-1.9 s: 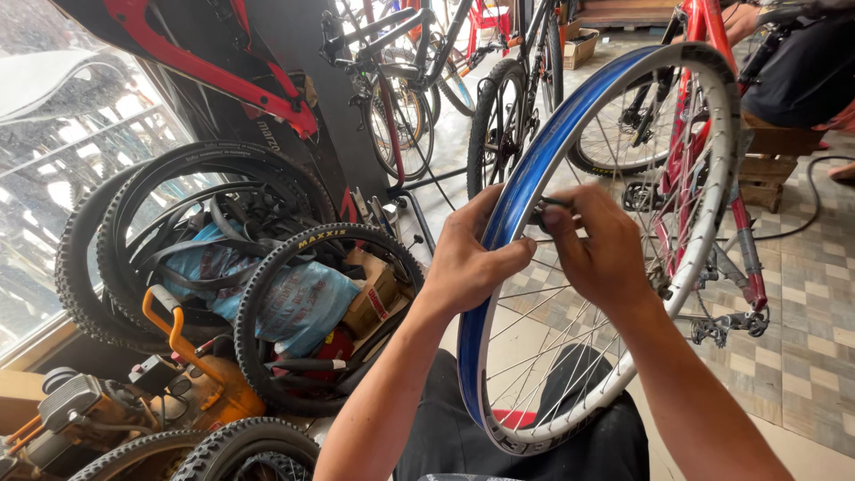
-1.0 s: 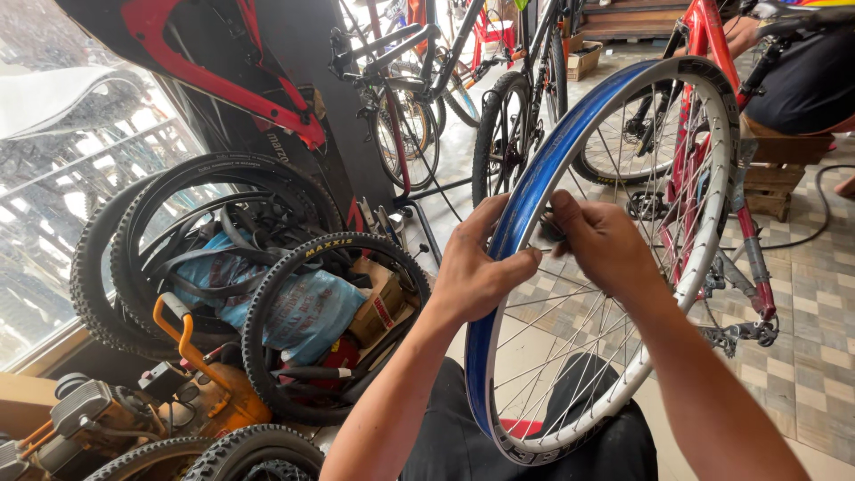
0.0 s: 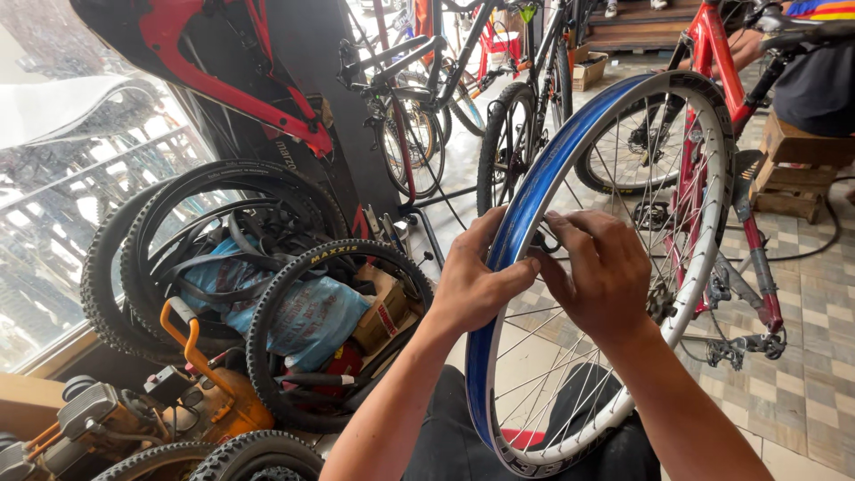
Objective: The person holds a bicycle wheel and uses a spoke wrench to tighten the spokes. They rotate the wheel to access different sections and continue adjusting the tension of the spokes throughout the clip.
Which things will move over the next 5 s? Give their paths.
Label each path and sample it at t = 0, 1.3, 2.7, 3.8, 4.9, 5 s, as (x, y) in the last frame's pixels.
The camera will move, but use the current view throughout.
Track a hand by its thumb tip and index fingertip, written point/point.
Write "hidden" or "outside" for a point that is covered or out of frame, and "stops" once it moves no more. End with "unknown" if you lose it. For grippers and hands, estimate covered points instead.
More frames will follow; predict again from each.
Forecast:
silver bicycle wheel with blue rim tape: (605, 273) (624, 264) (617, 253) (648, 249) stops
small black spoke wrench: (545, 239) (578, 245) (533, 222) (545, 231) (561, 241) (564, 241)
left hand: (533, 270)/(525, 222) (564, 279)/(555, 217) (502, 255)/(499, 199) (518, 267)/(516, 213) (534, 277)/(538, 223) (536, 276)/(540, 220)
right hand: (526, 250)/(554, 214) (567, 252)/(594, 228) (543, 199)/(540, 201) (553, 229)/(554, 215) (575, 231)/(587, 226) (583, 228)/(589, 232)

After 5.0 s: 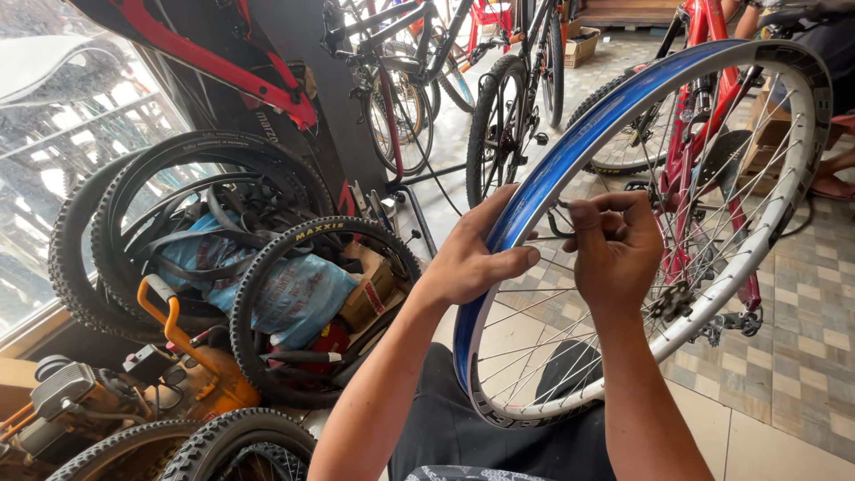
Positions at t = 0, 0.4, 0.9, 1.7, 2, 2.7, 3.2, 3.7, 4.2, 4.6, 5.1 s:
silver bicycle wheel with blue rim tape: (643, 234) (634, 237) (632, 232) (634, 234) (634, 233) (640, 233) (644, 235) (661, 226) (608, 237) (603, 237) (625, 231)
small black spoke wrench: (561, 220) (560, 217) (565, 209) (574, 214) (577, 214) (581, 218) (592, 221) (611, 189) (527, 220) (545, 226) (550, 206)
left hand: (532, 256)/(537, 199) (530, 255)/(525, 193) (532, 257)/(526, 189) (537, 256)/(545, 194) (537, 256)/(546, 191) (545, 261)/(552, 190) (557, 261)/(564, 189) (524, 330)/(535, 260) (492, 284)/(505, 215) (514, 286)/(498, 209) (520, 252)/(517, 195)
right hand: (581, 207)/(587, 212) (546, 234)/(585, 210) (576, 217)/(575, 206) (577, 220)/(600, 203) (581, 224)/(584, 206) (585, 223)/(610, 203) (583, 227)/(621, 205) (627, 190)/(619, 190) (531, 223)/(536, 203) (561, 218)/(557, 221) (571, 193)/(570, 178)

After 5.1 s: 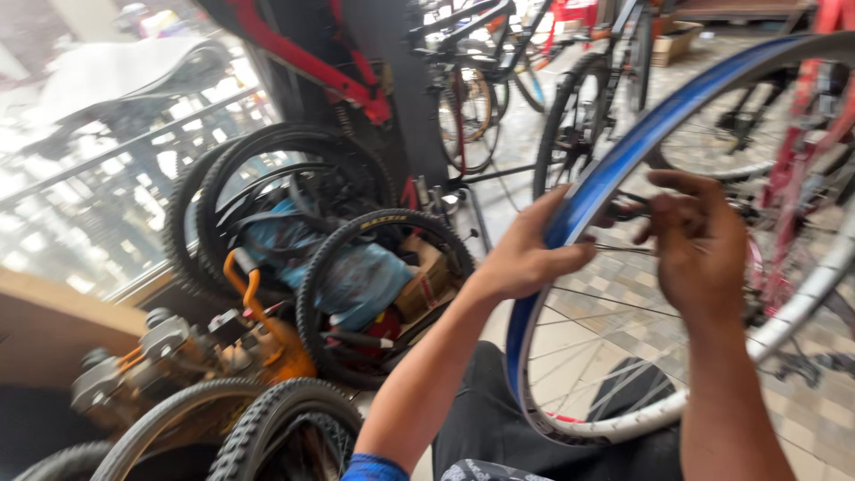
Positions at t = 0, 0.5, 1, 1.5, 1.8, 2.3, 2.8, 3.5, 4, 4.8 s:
silver bicycle wheel with blue rim tape: (715, 240) (709, 247) (688, 256) (689, 256) (688, 254) (696, 254) (697, 250) (692, 258) (692, 254) (675, 250)
small black spoke wrench: (628, 207) (619, 200) (638, 199) (639, 200) (648, 195) (661, 203) (664, 203) (671, 215) (631, 215) (628, 194)
left hand: (591, 252)/(592, 193) (585, 247)/(598, 194) (601, 245)/(605, 192) (608, 256)/(608, 195) (613, 252)/(613, 190) (633, 253)/(627, 182) (647, 253)/(639, 179) (643, 266)/(651, 178) (601, 258)/(602, 195) (601, 246)/(601, 184)
right hand: (655, 195)/(655, 179) (644, 179)/(655, 182) (607, 212)/(668, 196) (634, 211)/(651, 199) (650, 204)/(648, 187) (685, 196)/(659, 209) (692, 177)/(679, 192) (656, 198)/(684, 184) (649, 182)/(616, 208) (605, 197)/(656, 205)

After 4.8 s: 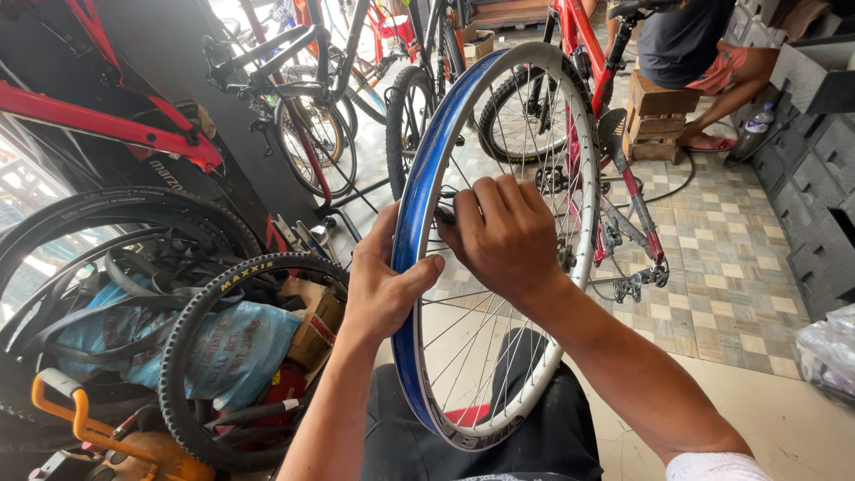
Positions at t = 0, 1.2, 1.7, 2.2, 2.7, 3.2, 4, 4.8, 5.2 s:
silver bicycle wheel with blue rim tape: (500, 247) (509, 247) (504, 248) (513, 243) (512, 248) (522, 240) (510, 250) (514, 245) (511, 254)
small black spoke wrench: (446, 208) (462, 226) (468, 216) (470, 218) (465, 222) (465, 219) (459, 229) (471, 235) (467, 232)
left hand: (438, 263)/(425, 203) (445, 274)/(432, 215) (452, 276)/(432, 209) (443, 283)/(445, 203) (445, 277)/(433, 205) (439, 280)/(433, 215) (431, 292)/(426, 224) (407, 262)/(434, 227) (453, 247)/(457, 202)
right hand: (428, 216)/(472, 212) (472, 186)/(463, 229) (463, 225)/(479, 205) (459, 231)/(483, 205) (478, 213)/(464, 220) (455, 231)/(470, 203) (458, 244)/(457, 232) (467, 198)/(479, 250) (474, 202)/(464, 233)

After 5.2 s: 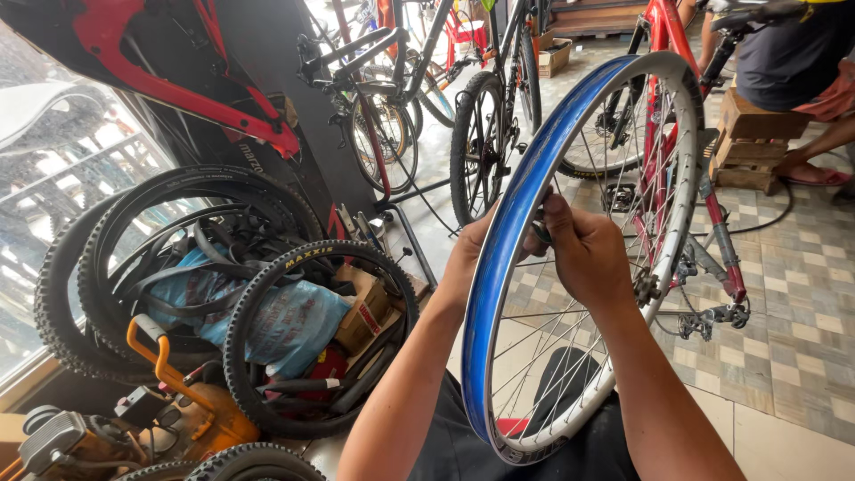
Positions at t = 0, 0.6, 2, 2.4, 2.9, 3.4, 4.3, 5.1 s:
silver bicycle wheel with blue rim tape: (586, 258) (594, 260) (587, 264) (574, 268) (601, 264) (583, 278) stops
small black spoke wrench: (541, 231) (549, 241) (530, 262) (531, 262) (535, 264) (539, 268) (558, 272) (556, 253)
left hand: (528, 243)/(537, 201) (541, 256)/(549, 218) (529, 287)/(536, 260) (542, 277)/(527, 250) (529, 281)/(538, 246) (544, 280)/(538, 253) (565, 287)/(549, 254) (567, 281)/(561, 244)
right hand: (554, 202)/(536, 232) (548, 266)/(568, 229) (545, 261)/(538, 241) (548, 260)/(535, 246) (555, 239)/(537, 269) (558, 252)/(549, 244) (584, 257)/(552, 256) (577, 252)/(549, 253)

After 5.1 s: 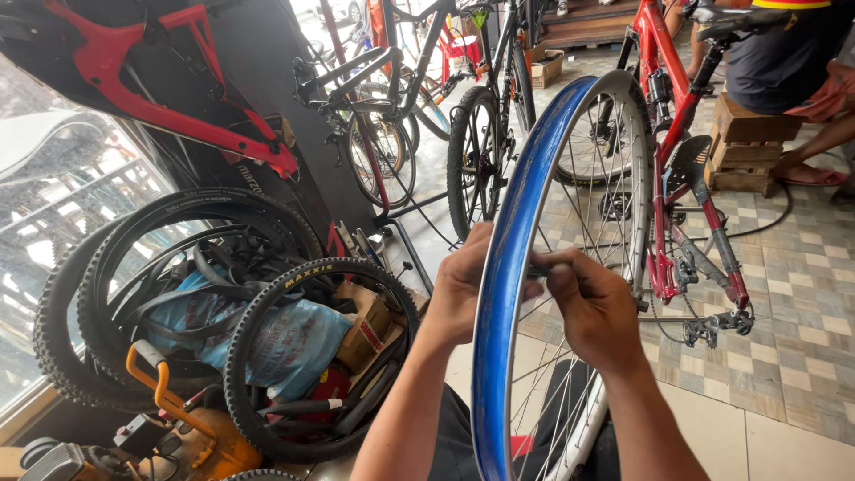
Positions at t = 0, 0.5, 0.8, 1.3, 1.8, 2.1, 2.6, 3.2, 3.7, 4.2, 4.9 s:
silver bicycle wheel with blue rim tape: (566, 291) (568, 288) (574, 280) (577, 261) (611, 254) (609, 252) (606, 250) (592, 250) stops
small black spoke wrench: (538, 270) (545, 269) (543, 257) (518, 228) (524, 230) (513, 226) (501, 228) (478, 230) (494, 224) (518, 225) (530, 227)
left hand: (547, 299)/(540, 262) (531, 298)/(541, 238) (525, 323)/(498, 242) (491, 289)/(475, 207) (491, 287)/(500, 235) (490, 286)/(500, 229) (470, 280)/(481, 218) (454, 275)/(469, 222) (464, 284)/(471, 219) (493, 273)/(494, 220) (507, 282)/(506, 227)
right hand: (559, 268)/(532, 270) (563, 258)/(535, 282) (559, 238)/(557, 240) (502, 236)/(528, 215) (502, 249)/(541, 216) (509, 237)/(524, 217) (504, 223)/(522, 222) (483, 228)/(492, 224) (500, 214)/(518, 214) (507, 235)/(529, 208) (517, 236)/(540, 221)

